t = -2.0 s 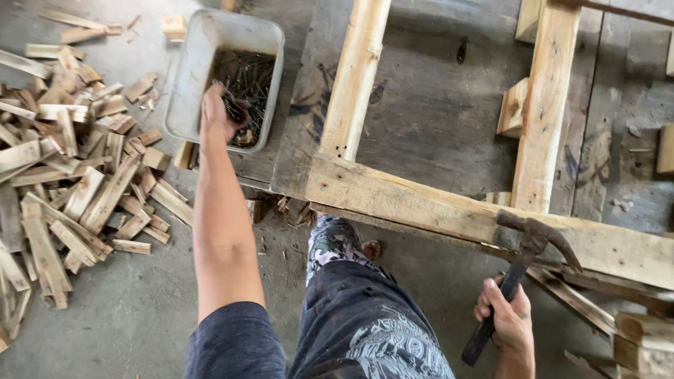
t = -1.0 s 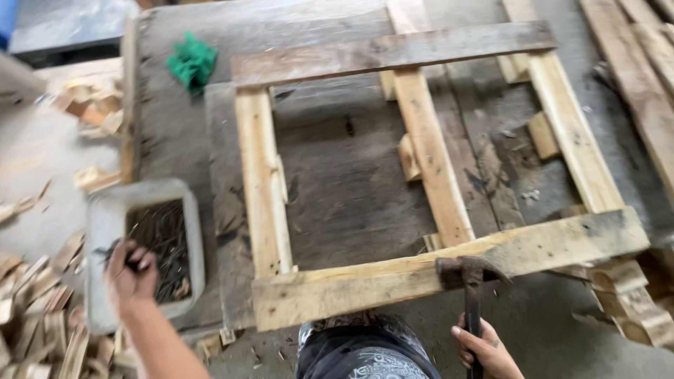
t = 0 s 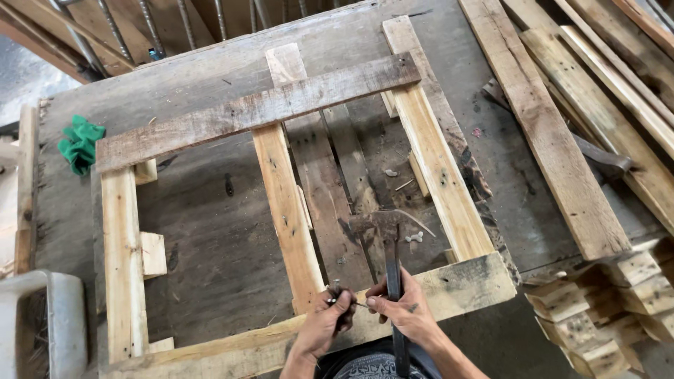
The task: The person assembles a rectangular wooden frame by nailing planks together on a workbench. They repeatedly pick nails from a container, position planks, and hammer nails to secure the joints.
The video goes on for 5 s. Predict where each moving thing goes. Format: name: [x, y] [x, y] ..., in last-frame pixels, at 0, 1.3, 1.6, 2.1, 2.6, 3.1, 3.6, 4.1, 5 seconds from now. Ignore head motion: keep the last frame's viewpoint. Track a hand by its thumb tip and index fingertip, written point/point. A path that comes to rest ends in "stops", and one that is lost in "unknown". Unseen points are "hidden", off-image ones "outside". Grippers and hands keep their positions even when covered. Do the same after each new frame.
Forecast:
claw hammer: [392, 263] [386, 243] [379, 236] [339, 220] [336, 209] [368, 224] [382, 230] [371, 195] [292, 92]
handful of nails: [336, 297] [326, 267] [324, 267] [314, 267] [277, 238] [272, 191] [267, 146] [262, 103] [271, 105]
steel nail: [360, 304] [358, 274] [349, 266] [309, 252] [278, 230] [270, 182] [262, 136] [255, 91] [264, 98]
left hand: [347, 293]/[353, 299] [320, 251]/[331, 256] [315, 246]/[330, 245] [309, 249]/[316, 244] [263, 228]/[282, 235] [248, 182]/[260, 191] [244, 165]/[250, 170] [269, 95]/[266, 100] [274, 103]/[274, 105]
right hand: [371, 298]/[379, 283] [369, 281]/[378, 261] [361, 273]/[370, 254] [321, 258]/[333, 239] [322, 234]/[331, 230] [357, 241]/[366, 240] [372, 251]/[380, 247] [368, 221]/[376, 212] [292, 109]/[302, 105]

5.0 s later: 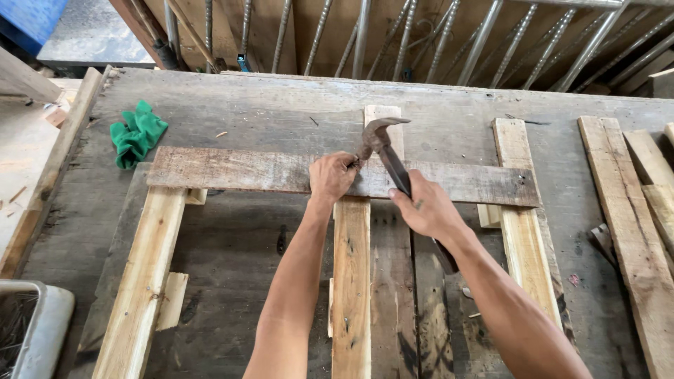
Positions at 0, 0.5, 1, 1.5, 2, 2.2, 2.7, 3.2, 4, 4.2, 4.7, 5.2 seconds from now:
claw hammer: [397, 173] [404, 171] [420, 197] [424, 199] [426, 202] [422, 208] [417, 211] [458, 113] [463, 141] [429, 181] [418, 213] [417, 215]
handful of nails: [353, 163] [354, 162] [303, 168] [299, 171] hidden hidden hidden hidden hidden hidden hidden [312, 215]
left hand: [358, 163]/[356, 163] [364, 162]/[359, 161] [286, 149]/[297, 154] [286, 151]/[293, 148] [353, 157]/[341, 166] [345, 161]/[342, 162] [339, 162]/[331, 167] [343, 165]/[342, 161] [332, 157]/[332, 138] [327, 158]/[332, 153] [324, 159]/[327, 157] [302, 215]/[300, 205]
right hand: [392, 192]/[401, 188] [401, 194]/[411, 193] [415, 218]/[430, 217] [417, 218]/[431, 221] [417, 221]/[431, 225] [415, 226]/[429, 230] [410, 233]/[422, 237] [434, 162]/[443, 161] [406, 175]/[411, 167] [416, 203]/[430, 207] [415, 236]/[431, 232] [412, 237]/[429, 235]

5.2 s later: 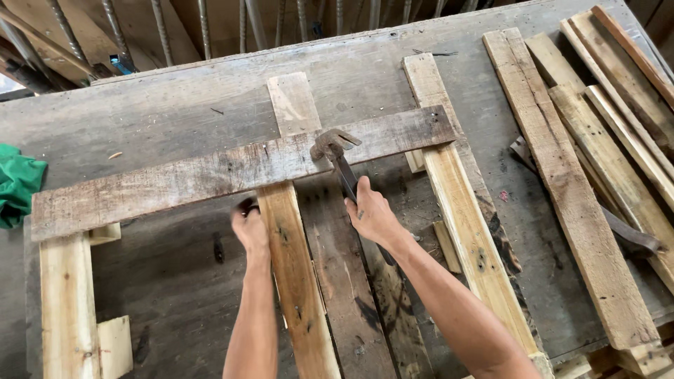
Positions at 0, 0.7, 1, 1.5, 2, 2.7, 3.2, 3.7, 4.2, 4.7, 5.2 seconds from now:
claw hammer: [347, 177] [343, 137] [459, 105] [387, 72] [351, 82] [451, 67] [398, 203] [464, 323] [439, 322] [495, 341] [562, 361]
handful of nails: [247, 207] hidden hidden hidden hidden hidden hidden [265, 256] [398, 350] [444, 370] [471, 364]
left hand: [236, 210]/[232, 201] [270, 199]/[261, 194] [274, 200]/[270, 200] [273, 199]/[267, 199] [277, 193]/[272, 195] [281, 190]/[275, 191] [269, 182]/[267, 185] [257, 242]/[256, 229] [386, 339]/[383, 325] [425, 353]/[433, 356] outside
right hand: [348, 200]/[363, 193] [348, 170]/[356, 169] [380, 95]/[383, 83] [356, 135]/[368, 116] [340, 145]/[348, 141] [420, 73]/[424, 41] [387, 230]/[397, 233] [455, 357]/[458, 336] [414, 365]/[425, 353] outside/[482, 369] outside

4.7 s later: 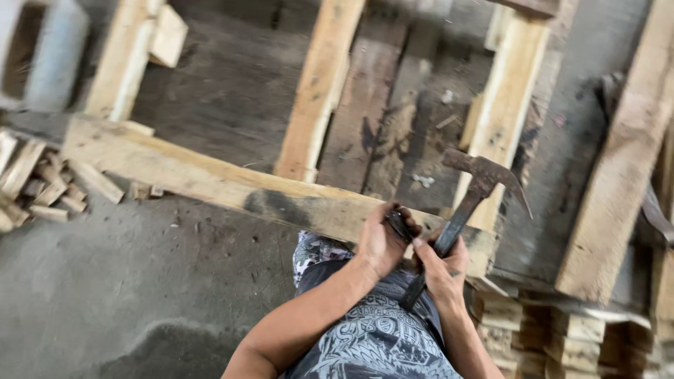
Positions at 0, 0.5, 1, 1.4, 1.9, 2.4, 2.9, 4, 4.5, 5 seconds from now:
claw hammer: [458, 221] [504, 269] [567, 312] [652, 351] outside outside outside [553, 353] [499, 313] [501, 323]
handful of nails: [399, 224] [424, 233] [449, 242] [442, 236] [433, 228] hidden hidden [434, 228] [437, 232] [436, 234]
left hand: [392, 205]/[398, 210] [431, 300]/[442, 292] [466, 246]/[473, 239] [456, 250]/[470, 243] [452, 225]/[465, 218] [432, 225]/[453, 209] [436, 217]/[454, 209] [447, 224]/[454, 211] [448, 227]/[453, 215] [453, 235]/[455, 219]
right hand: [418, 240]/[431, 237] [455, 299]/[472, 297] [525, 333]/[525, 321] [586, 356]/[604, 352] outside outside outside [494, 330]/[504, 328] [474, 330]/[483, 341] [474, 336]/[487, 328]

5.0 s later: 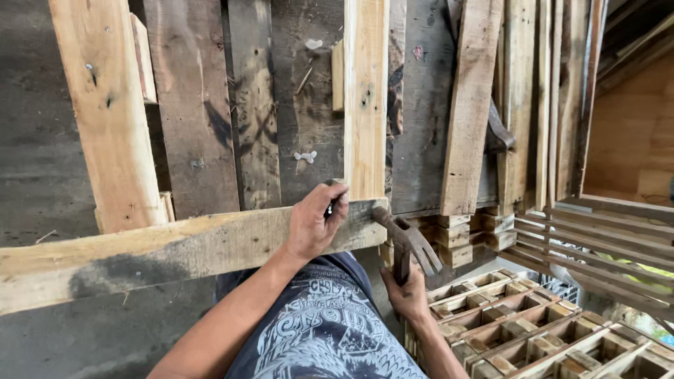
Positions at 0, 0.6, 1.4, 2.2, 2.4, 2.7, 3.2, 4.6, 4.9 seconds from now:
claw hammer: [402, 251] [419, 226] [399, 133] outside outside outside outside outside outside
handful of nails: [330, 208] [306, 164] outside outside outside hidden hidden hidden hidden
left hand: [346, 203]/[344, 188] [308, 149]/[314, 138] outside outside outside [350, 29]/[348, 26] [349, 70]/[353, 58] [343, 64]/[349, 54] [344, 65]/[348, 57]
right hand: [385, 270]/[393, 260] [396, 249]/[402, 254] [392, 154]/[397, 144] outside outside outside outside outside outside

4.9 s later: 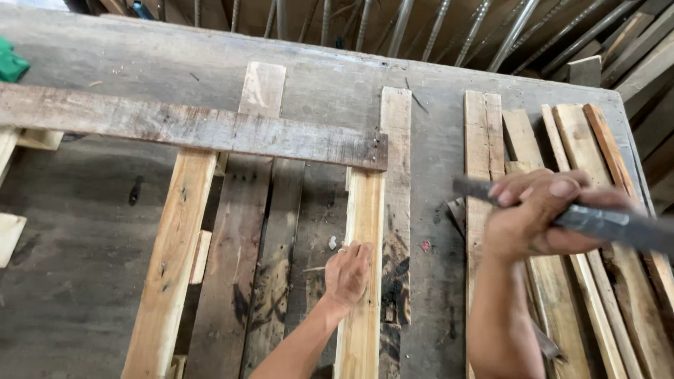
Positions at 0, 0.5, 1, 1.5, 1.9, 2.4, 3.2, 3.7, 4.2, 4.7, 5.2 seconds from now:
claw hammer: [600, 223] [491, 157] [402, 185] [405, 184] [400, 192] [404, 191] [458, 123] [452, 151] [440, 166] [437, 172] [414, 170]
handful of nails: hidden hidden [335, 233] [323, 213] [328, 171] [358, 141] [345, 130] [305, 122] stops
left hand: [364, 255]/[367, 249] [363, 251]/[367, 247] [350, 230]/[350, 229] [322, 195]/[328, 192] [343, 167]/[342, 166] [370, 138]/[365, 136] [359, 129]/[360, 127] [305, 124]/[308, 104] [302, 126]/[304, 110] [300, 125]/[304, 108] [303, 122]/[304, 104]
right hand: [528, 193]/[532, 189] [425, 179]/[432, 178] [397, 208]/[411, 202] [397, 207]/[409, 206] [391, 214]/[404, 214] [394, 215]/[400, 218] [432, 166]/[436, 168] [438, 185]/[443, 187] [422, 197]/[428, 194] [423, 203]/[433, 206] [406, 203]/[418, 205]

